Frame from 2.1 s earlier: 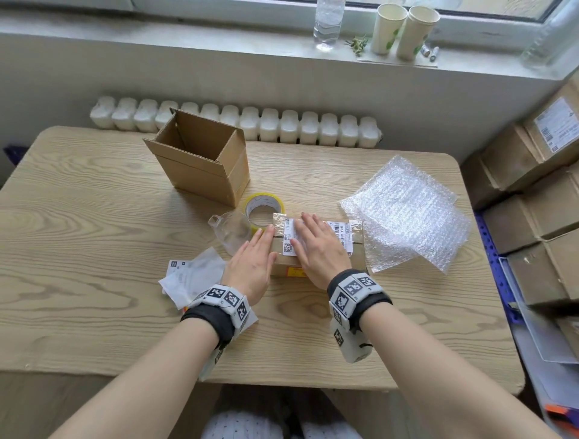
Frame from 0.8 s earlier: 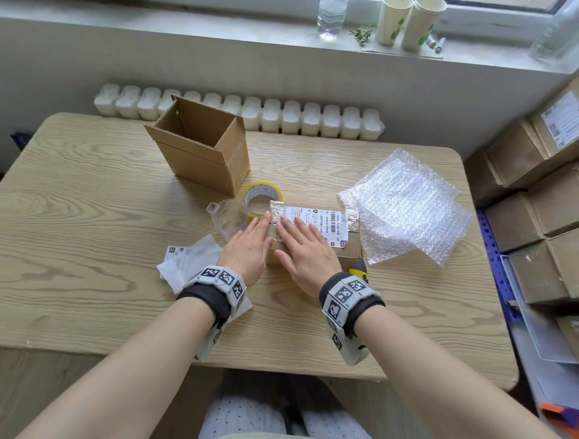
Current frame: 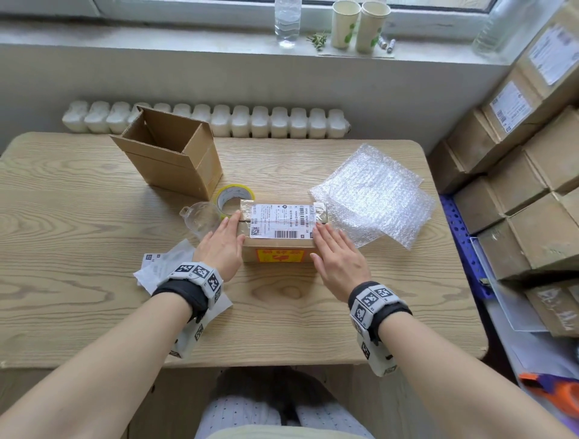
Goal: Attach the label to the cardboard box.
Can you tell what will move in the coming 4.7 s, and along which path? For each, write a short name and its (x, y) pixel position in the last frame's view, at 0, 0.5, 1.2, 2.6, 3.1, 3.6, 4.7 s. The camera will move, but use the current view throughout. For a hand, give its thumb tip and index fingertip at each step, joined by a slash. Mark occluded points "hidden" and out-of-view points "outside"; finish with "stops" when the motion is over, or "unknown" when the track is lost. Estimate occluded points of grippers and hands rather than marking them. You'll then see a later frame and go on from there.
sealed cardboard box with label: (282, 232) (282, 232) (282, 231) (284, 234) (295, 198) (287, 145) (279, 149)
left hand: (240, 233)/(236, 210) (275, 227)/(273, 202) (260, 223)/(261, 199) (238, 247)/(240, 225) (244, 209)/(246, 182) (245, 155)/(244, 133) (243, 147)/(246, 134)
right hand: (312, 252)/(316, 234) (288, 225)/(287, 202) (299, 220)/(312, 194) (327, 245)/(326, 219) (342, 224)/(341, 188) (321, 165)/(326, 132) (308, 159)/(313, 135)

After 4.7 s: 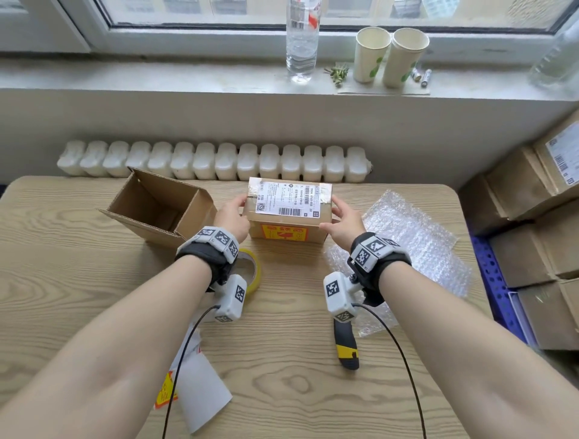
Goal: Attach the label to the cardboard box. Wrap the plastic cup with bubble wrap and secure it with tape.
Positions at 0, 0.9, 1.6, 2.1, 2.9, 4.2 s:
bubble wrap sheet: (414, 244) (414, 244) (414, 244) (396, 261) (294, 289) (285, 293)
left hand: (247, 212)/(251, 194) (249, 304)/(253, 296) (328, 305)/(334, 292) (346, 281)/(346, 285) (269, 313)/(275, 293) (233, 292)/(243, 277)
right hand: (321, 227)/(329, 194) (300, 303)/(304, 289) (382, 313)/(384, 288) (402, 283)/(402, 286) (277, 326)/(266, 307) (325, 277)/(320, 276)

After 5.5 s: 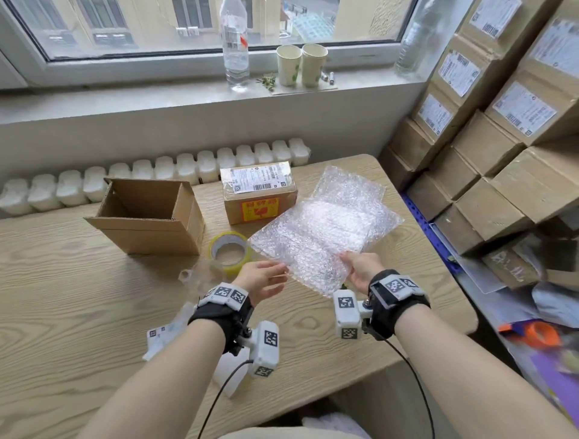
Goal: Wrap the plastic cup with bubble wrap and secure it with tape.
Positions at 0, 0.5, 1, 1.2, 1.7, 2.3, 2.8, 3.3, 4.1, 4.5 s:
bubble wrap sheet: (309, 243) (294, 252) (287, 266) (283, 267) (278, 272) (283, 269) (271, 276) (276, 271) (268, 274) (270, 281)
clear plastic cup: (201, 277) (201, 277) (201, 277) (208, 275) (210, 270) (244, 277) (257, 273) hidden hidden hidden
left hand: (286, 266)/(287, 266) (286, 271)/(285, 273) (236, 273)/(224, 282) (219, 287)/(193, 261) (220, 275)/(194, 253) (248, 249)/(240, 274) (258, 251)/(236, 273) (263, 263)/(248, 277) (254, 262)/(248, 270) (258, 276)/(257, 281)
right hand: (338, 255)/(342, 255) (283, 282)/(292, 273) (292, 264)/(292, 266) (284, 269)/(285, 272) (273, 288)/(274, 289) (282, 280)/(280, 282) (270, 262)/(271, 264) (266, 268)/(266, 267) (271, 264)/(273, 256) (273, 275)/(282, 259)

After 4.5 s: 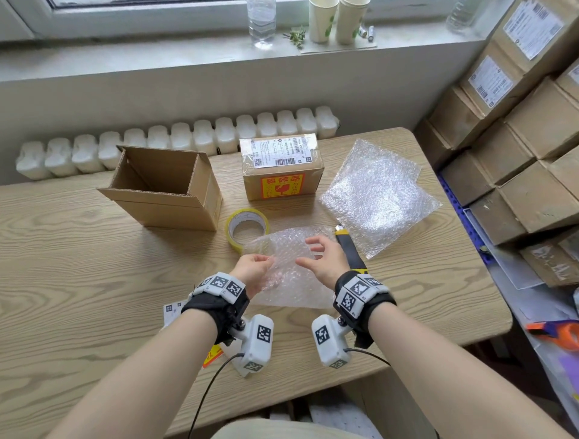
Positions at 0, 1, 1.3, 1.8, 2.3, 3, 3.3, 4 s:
bubble wrap sheet: (289, 265) (286, 273) (286, 274) (287, 273) (286, 271) (289, 288) (283, 288) (291, 288)
left hand: (277, 259)/(275, 264) (248, 242)/(245, 245) (259, 239)/(257, 244) (254, 239)/(250, 240) (243, 259)/(252, 267) (273, 277)/(257, 274) (249, 278)/(239, 291) (258, 295)/(262, 292)
right hand: (294, 260)/(303, 243) (309, 274)/(313, 264) (294, 294)/(310, 259) (307, 298)/(307, 265) (332, 279)/(319, 270) (293, 282)/(307, 264) (284, 295)/(302, 265) (330, 303)/(303, 293)

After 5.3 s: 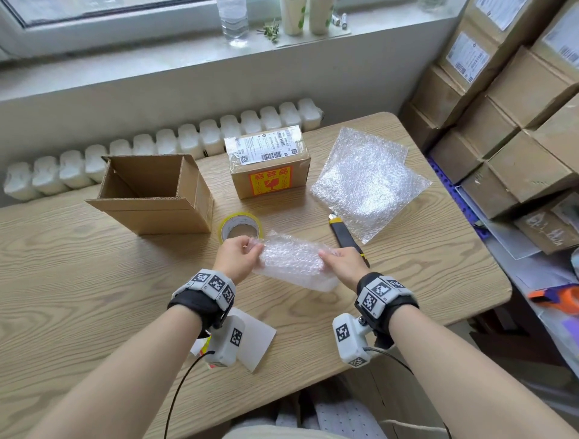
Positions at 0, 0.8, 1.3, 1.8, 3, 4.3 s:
bubble wrap sheet: (295, 261) (286, 255) (280, 256) (275, 263) (278, 289) (274, 305)
yellow tape roll: (241, 229) (241, 229) (239, 231) (229, 236) (235, 293) (250, 282)
left hand: (261, 242)/(259, 253) (263, 254)/(254, 254) (240, 255)/(243, 244) (226, 244)/(228, 241) (241, 290)/(242, 274) (264, 281)/(260, 270)
right hand: (319, 251)/(335, 266) (291, 286)/(290, 268) (293, 286)/(287, 272) (296, 303)/(286, 280) (284, 277)/(283, 259) (279, 255)/(276, 244)

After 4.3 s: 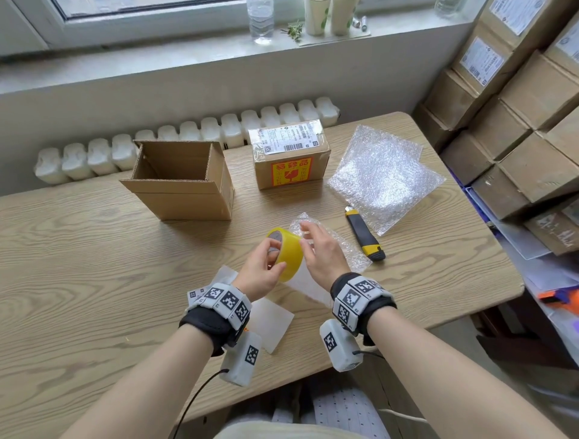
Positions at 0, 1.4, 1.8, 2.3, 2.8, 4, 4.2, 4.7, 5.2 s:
bubble wrap sheet: (317, 262) (317, 262) (311, 270) (306, 270) (301, 273) (311, 264) (316, 261) (315, 258) (313, 262)
yellow tape roll: (284, 253) (286, 251) (288, 252) (262, 240) (249, 254) (251, 233) (239, 233) (260, 281) (266, 278)
left hand: (287, 263)/(284, 252) (294, 254)/(292, 238) (297, 247)/(294, 233) (272, 233)/(268, 218) (260, 245)/(253, 231) (259, 225)/(252, 211) (245, 224)/(238, 211) (272, 263)/(276, 256) (292, 250)/(287, 254)
right hand: (302, 239)/(298, 229) (300, 243)/(300, 239) (297, 265)/(319, 259) (303, 267)/(319, 275) (302, 281)/(297, 277) (324, 236)/(326, 254) (327, 237)/(324, 254) (320, 241)/(329, 256) (307, 258)/(315, 260)

